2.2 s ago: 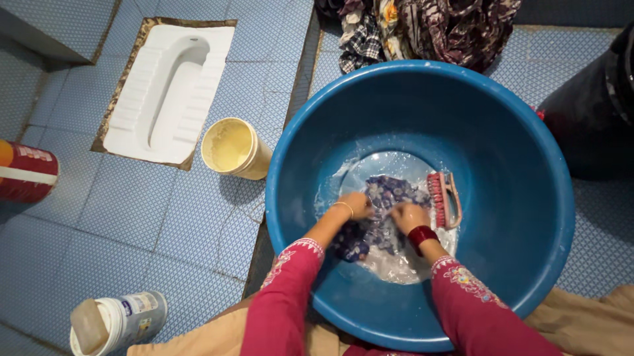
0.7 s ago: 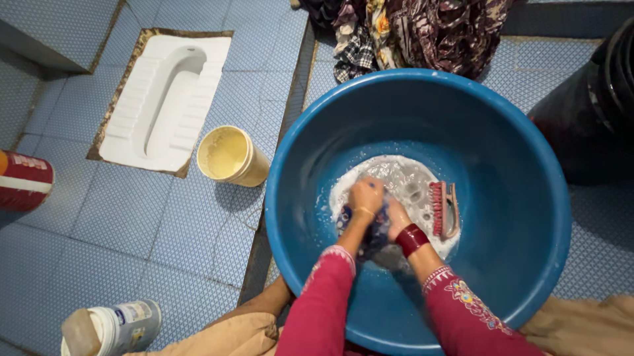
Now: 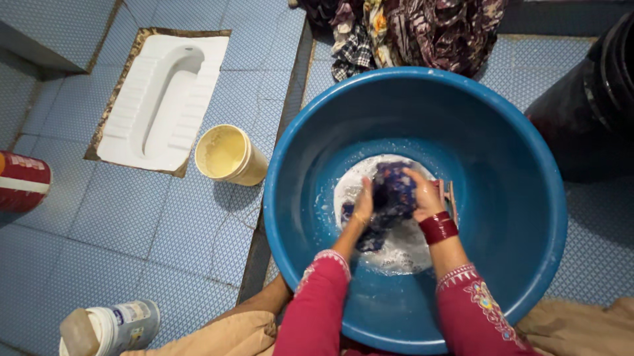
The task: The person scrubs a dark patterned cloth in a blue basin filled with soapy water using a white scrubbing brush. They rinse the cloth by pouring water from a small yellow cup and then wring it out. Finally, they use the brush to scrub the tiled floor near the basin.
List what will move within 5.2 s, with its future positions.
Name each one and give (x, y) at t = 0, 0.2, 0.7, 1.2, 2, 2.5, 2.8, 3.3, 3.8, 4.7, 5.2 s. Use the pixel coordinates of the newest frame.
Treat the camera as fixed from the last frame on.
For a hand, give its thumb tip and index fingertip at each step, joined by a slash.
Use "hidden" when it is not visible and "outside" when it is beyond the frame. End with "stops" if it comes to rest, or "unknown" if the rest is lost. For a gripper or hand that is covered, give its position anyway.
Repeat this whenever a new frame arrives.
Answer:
dark blue floral cloth: (390, 196) (400, 198) (395, 203) (380, 219) (380, 219) (380, 219) (380, 219) (378, 216) (387, 212) (385, 205) (385, 206)
pink and white scrubbing brush: (447, 201) (447, 201) (440, 198) (438, 189) (230, 242) (221, 252) (227, 240) (217, 230) stops
left hand: (376, 180)/(370, 177) (399, 217)/(385, 190) (391, 217)/(383, 198) (401, 201)/(395, 196) (225, 228)/(233, 216) (209, 255)/(213, 243) (213, 240)/(213, 231) (165, 190)/(162, 182) (376, 222)/(377, 207) (353, 227)/(351, 210) (356, 233)/(356, 217)
right hand: (405, 169)/(395, 170) (412, 173)/(412, 176) (427, 209)/(443, 193) (429, 181)/(475, 168) (396, 185)/(390, 182) (394, 189)/(390, 188) (396, 192)/(393, 188) (407, 186)/(402, 185) (394, 221)/(390, 206) (420, 222)/(417, 221) (411, 242)/(413, 231)

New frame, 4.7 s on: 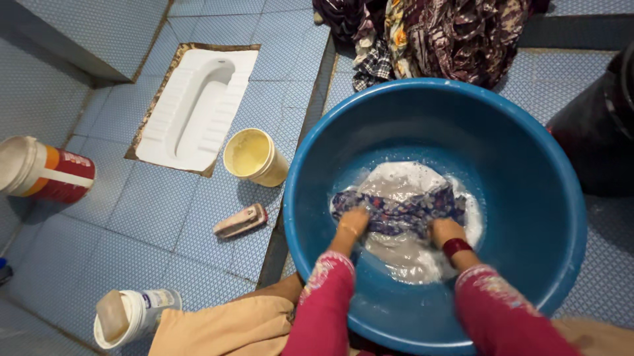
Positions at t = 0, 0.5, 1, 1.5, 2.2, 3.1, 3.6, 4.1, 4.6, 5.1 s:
dark blue floral cloth: (399, 214) (399, 214) (405, 211) (422, 211) (406, 221) (412, 187) (417, 192) (415, 195) (405, 193) (413, 194)
left hand: (367, 230)/(366, 214) (369, 236)/(370, 220) (349, 184)/(349, 177) (421, 231)/(416, 193) (422, 228)/(421, 219) (413, 150)/(407, 139) (414, 208)/(416, 197) (403, 197)/(421, 184) (401, 198)/(412, 174) (402, 202)/(429, 166)
right hand: (433, 228)/(431, 228) (424, 247)/(426, 238) (457, 190)/(455, 185) (436, 228)/(444, 202) (449, 189)/(443, 182) (410, 208)/(401, 206) (428, 176)/(418, 187) (413, 211)/(407, 204) (404, 207)/(408, 202) (398, 210)/(401, 197)

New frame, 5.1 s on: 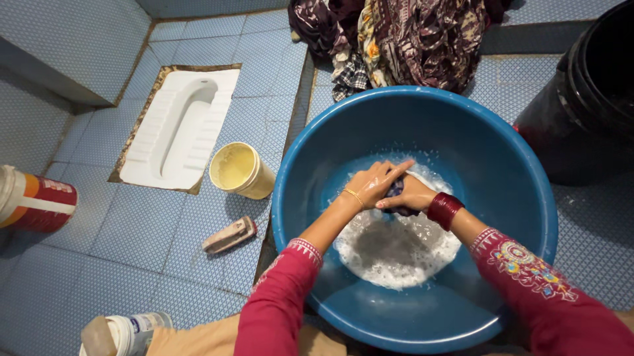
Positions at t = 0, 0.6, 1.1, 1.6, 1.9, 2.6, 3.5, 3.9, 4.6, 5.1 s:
dark blue floral cloth: (396, 193) (393, 183) (391, 186) (392, 174) (390, 179) (391, 165) (392, 161) (389, 173) (411, 176) (374, 167)
left hand: (385, 199)/(406, 163) (390, 191)/(403, 158) (403, 171)/(399, 164) (403, 168)/(397, 168) (394, 166)/(387, 170) (398, 154)/(400, 139) (398, 153)/(394, 154) (373, 151)/(373, 153) (418, 165)/(413, 167) (384, 153)/(377, 143)
right hand: (381, 207)/(384, 195) (406, 188)/(385, 191) (377, 197)/(373, 192) (386, 192)/(391, 186) (393, 195)/(398, 177) (401, 181)/(384, 187) (381, 185)/(385, 180) (383, 183)/(394, 168) (416, 167)/(405, 166) (441, 135)/(387, 145)

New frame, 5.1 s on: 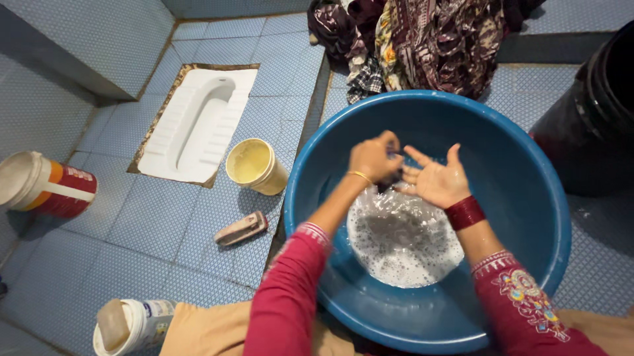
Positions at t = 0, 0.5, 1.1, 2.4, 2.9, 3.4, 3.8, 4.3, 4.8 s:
dark blue floral cloth: (389, 170) (313, 177) (289, 129) (314, 55) (345, 32) (373, 6) outside (380, 1) (302, 103)
large blue plastic basin: (427, 221) (423, 215) (397, 215) (392, 164) (377, 163) (380, 161) (376, 158) (375, 155) (403, 152)
left hand: (400, 157)/(394, 146) (317, 154)/(307, 152) (299, 108)/(301, 121) (331, 30)/(334, 45) outside/(374, 4) outside outside outside (306, 73)/(305, 83)
right hand: (459, 142)/(403, 150) (511, 174)/(553, 159) (530, 219)/(553, 208) (452, 219)/(467, 209) (432, 216)/(443, 213) (430, 216)/(425, 221) (423, 215)/(415, 222) (430, 211)/(424, 214) (497, 194)/(518, 179)

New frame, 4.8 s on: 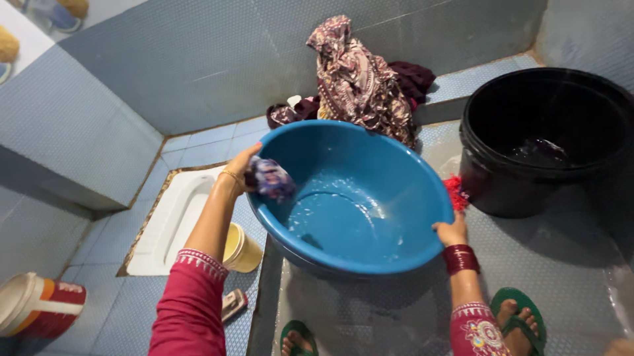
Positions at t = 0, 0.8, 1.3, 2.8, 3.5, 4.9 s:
dark blue floral cloth: (269, 179) (364, 224) stops
large blue plastic basin: (349, 200) (373, 212) (370, 188) stops
small yellow plastic cup: (241, 248) (241, 248) (215, 249) (488, 144) (491, 161) (534, 161)
left hand: (259, 145)/(261, 154) (267, 216)/(267, 218) (224, 236)/(210, 227) (488, 141)/(487, 127) (492, 160)/(498, 144) (444, 212)/(445, 205)
right hand: (434, 225)/(447, 210) (466, 216)/(486, 209) (448, 212)/(464, 200) outside (622, 25)/(630, 31) (505, 165)/(513, 150)

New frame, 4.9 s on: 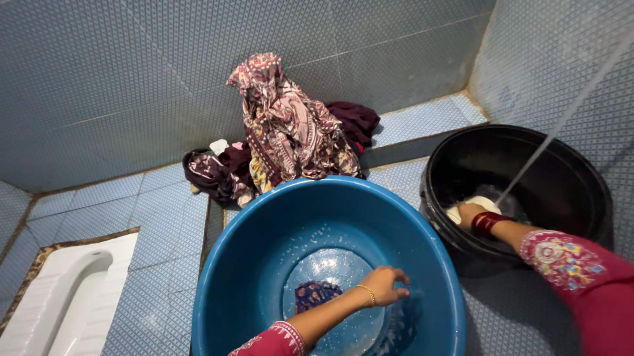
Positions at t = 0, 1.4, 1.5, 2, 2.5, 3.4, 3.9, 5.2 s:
small yellow plastic cup: (474, 212) (426, 184) (424, 183) (407, 160) (487, 193) (466, 216) (466, 189) (428, 138)
left hand: (407, 294)/(406, 283) (368, 257)/(364, 257) (369, 262)/(363, 257) (372, 264)/(365, 256) (366, 265)/(364, 264) (355, 273)/(355, 275) (360, 272)/(360, 274) (361, 271)/(356, 271)
right hand: (452, 224)/(457, 207) (428, 186)/(443, 177) (419, 194)/(434, 181) (398, 212)/(414, 195) (454, 206)/(462, 195) (451, 204)/(457, 216) (482, 172)/(478, 177) (414, 200)/(432, 185)

